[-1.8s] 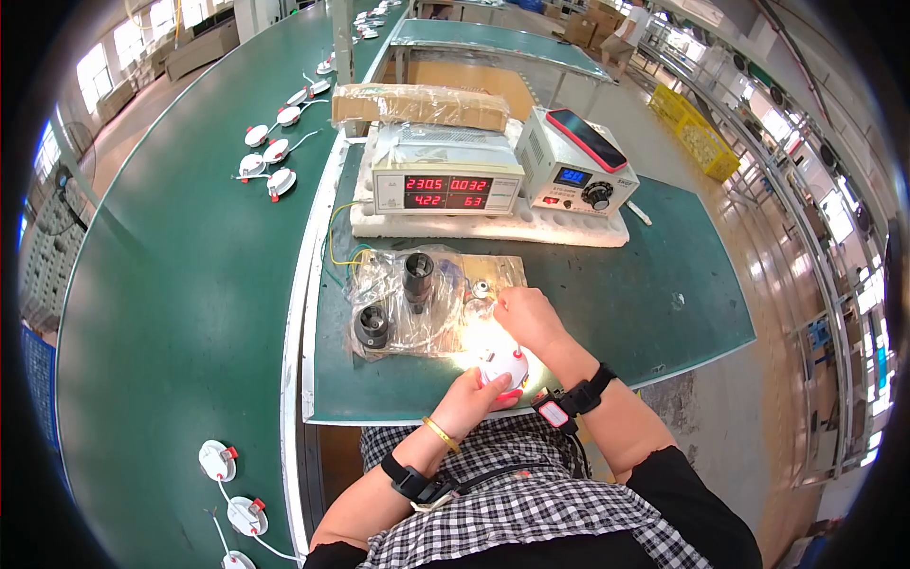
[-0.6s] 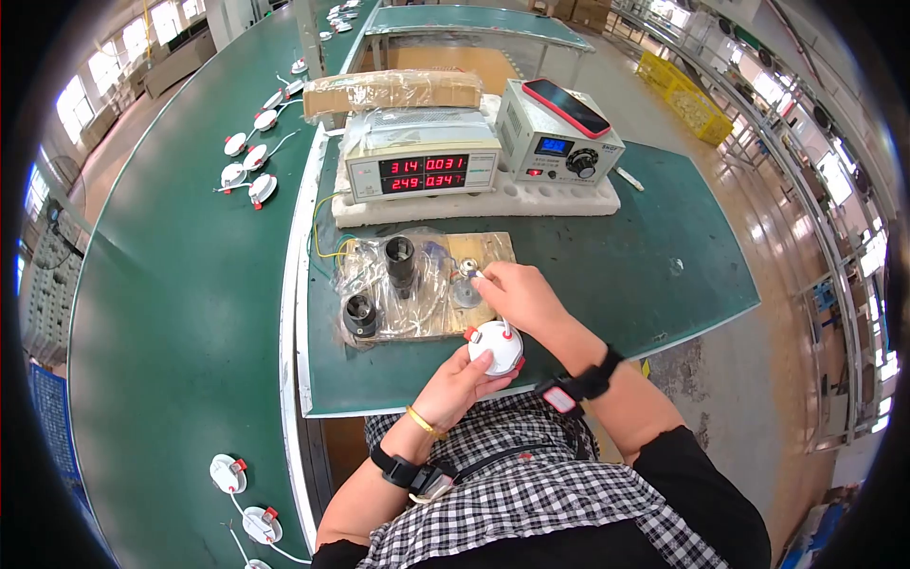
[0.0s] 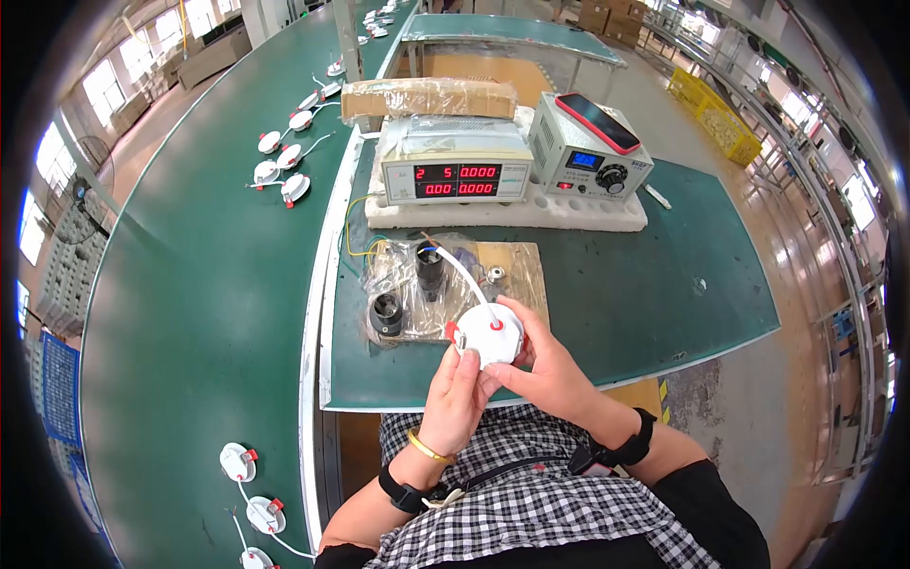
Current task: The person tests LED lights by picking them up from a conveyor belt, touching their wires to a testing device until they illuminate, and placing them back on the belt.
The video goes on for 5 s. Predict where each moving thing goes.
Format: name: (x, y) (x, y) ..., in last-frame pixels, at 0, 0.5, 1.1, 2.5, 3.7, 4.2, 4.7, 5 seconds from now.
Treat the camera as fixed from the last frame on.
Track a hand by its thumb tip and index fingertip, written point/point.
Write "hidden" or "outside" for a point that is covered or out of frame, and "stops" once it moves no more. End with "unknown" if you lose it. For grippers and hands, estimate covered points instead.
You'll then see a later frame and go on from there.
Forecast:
white round LED downlight with red clips: (488, 334) (485, 332) (484, 335) (228, 459) stops
white round LED downlight with red clips: (294, 188) (294, 188) (294, 188) (293, 192) (540, 382) (513, 346) (530, 354) (532, 352)
left hand: (468, 351)/(487, 327) (471, 352)/(483, 328) (463, 350)/(482, 331) (303, 198)/(281, 191) (504, 291)/(517, 251) (471, 339)/(481, 321) (533, 358)/(531, 354) (536, 354)/(542, 350)
right hand: (492, 372)/(502, 302) (491, 368)/(500, 301) (492, 367)/(495, 303) (571, 306)/(565, 301) (529, 323)/(517, 318) (541, 297)/(529, 286) (529, 300)/(534, 309) (526, 300)/(532, 309)

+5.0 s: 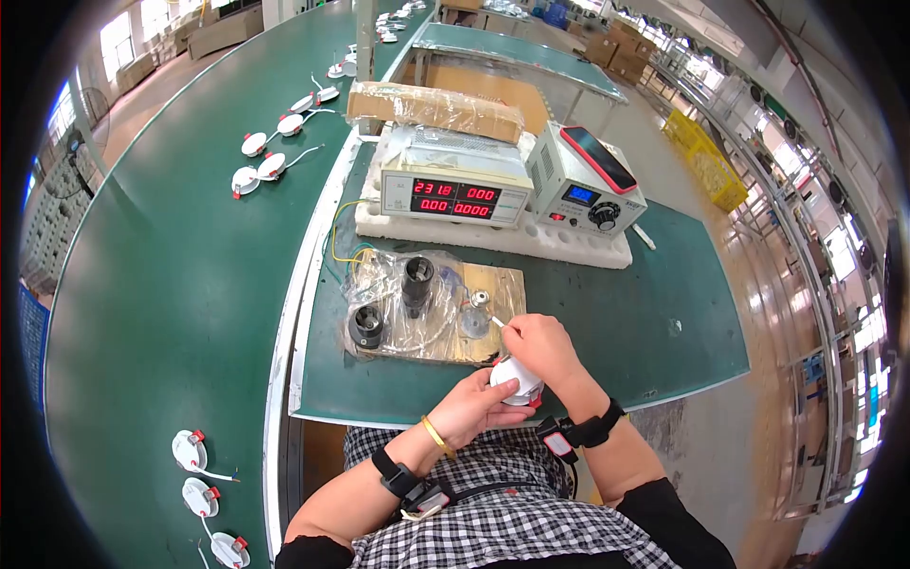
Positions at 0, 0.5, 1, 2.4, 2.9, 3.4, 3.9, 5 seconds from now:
white round LED downlight with red clips: (516, 381) (512, 375) (507, 373) (514, 377) (512, 375) (506, 366) (480, 348) hidden
white round LED downlight with red clips: (245, 179) (245, 179) (245, 179) (245, 179) (245, 179) (245, 179) (245, 179) (227, 192)
left hand: (515, 382)/(520, 378) (502, 371)/(523, 379) (511, 380)/(522, 379) (495, 368)/(522, 377) (508, 379)/(522, 383) (480, 364)/(509, 363) (453, 362)/(481, 344) (254, 209)/(257, 205)
right hand: (509, 327)/(513, 337) (505, 326)/(511, 336) (504, 325)/(511, 335) (504, 329)/(509, 337) (504, 328)/(509, 338) (509, 340)/(514, 318) (481, 382)/(496, 313) (529, 319)/(530, 294)

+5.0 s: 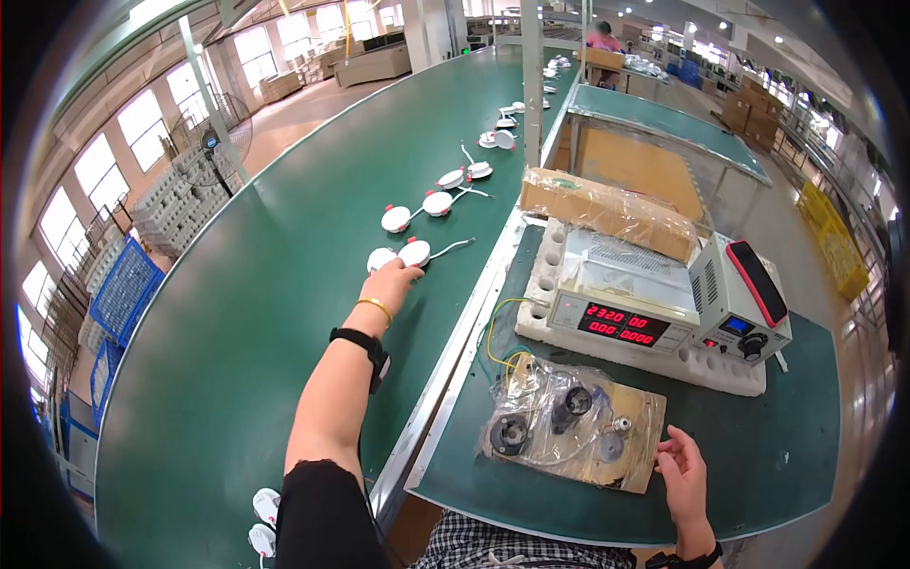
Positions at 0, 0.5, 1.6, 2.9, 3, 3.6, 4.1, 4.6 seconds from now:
white round LED downlight with red clips: (381, 260) (428, 453) (639, 544) (613, 517) (614, 516) (616, 519) (618, 522) (623, 527)
left hand: (409, 282)/(412, 278) (401, 327)/(406, 324) (615, 522)/(617, 496) (607, 512)/(620, 505) (608, 513)/(619, 505) (610, 518)/(620, 506) (608, 514)/(620, 508) (600, 492)/(621, 504)
right hand: (661, 458)/(669, 431) (589, 451)/(579, 421) (690, 470)/(682, 458) (634, 448)/(637, 452) stops

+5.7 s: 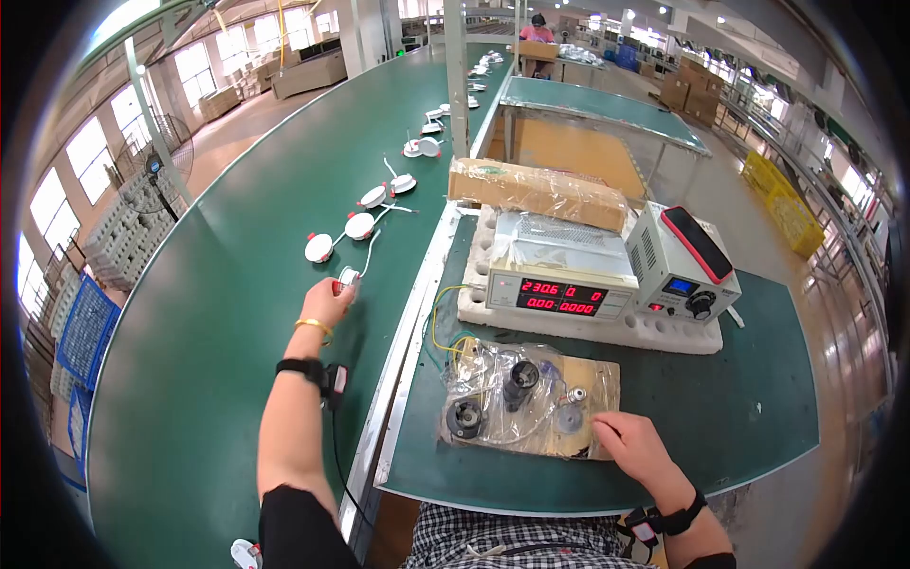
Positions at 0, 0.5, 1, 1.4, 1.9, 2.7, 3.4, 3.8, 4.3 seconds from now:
white round LED downlight with red clips: (346, 280) (538, 490) (593, 515) (586, 508) (590, 471) (586, 465) stops
left hand: (350, 294)/(343, 287) (513, 472)/(524, 473) (581, 428)/(577, 425) (578, 428)/(573, 426) (583, 491)/(581, 462) (588, 478)/(599, 468) stops
right hand: (599, 428)/(596, 422) (577, 415)/(555, 407) (590, 463)/(585, 463) (594, 458)/(588, 458) (634, 423)/(619, 416) (597, 418)/(603, 422) stops

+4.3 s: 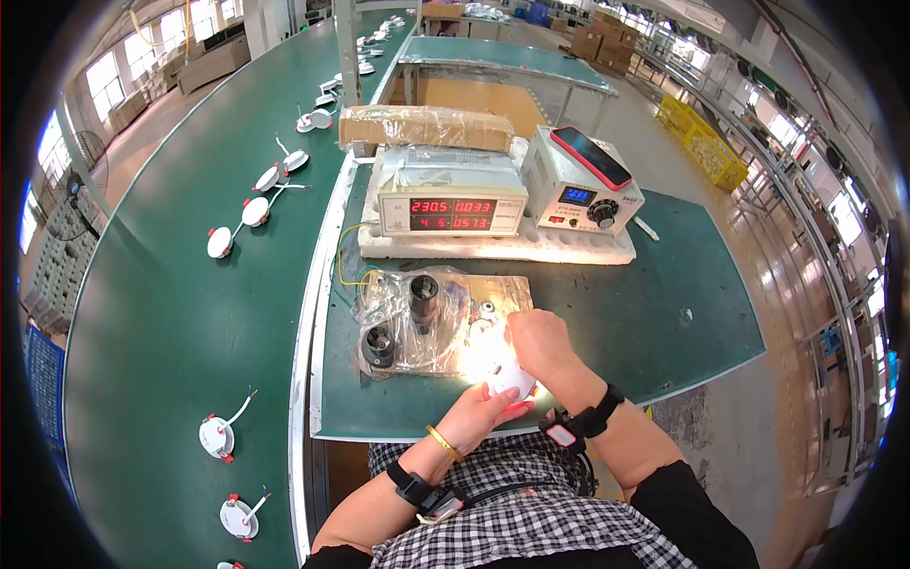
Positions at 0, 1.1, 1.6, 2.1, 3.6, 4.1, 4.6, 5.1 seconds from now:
white round LED downlight with red clips: (510, 378) (304, 389) (254, 436) stops
white round LED downlight with red clips: (219, 243) (219, 243) (210, 241) (234, 299) (518, 394) (525, 392) (512, 383) (508, 379)
left hand: (514, 390)/(526, 385) (291, 385)/(294, 378) (222, 261)/(212, 255) (219, 297)/(230, 304) (478, 384)/(472, 354) (520, 401)/(517, 378) (522, 394)/(527, 382) (505, 378)/(527, 383)
right hand: (512, 335)/(517, 337) (512, 346)/(512, 345) (517, 337)/(515, 334) (441, 330)/(423, 321) (544, 326)/(523, 331) (536, 320)/(529, 323) (517, 336)/(521, 340) (513, 335)/(517, 336)

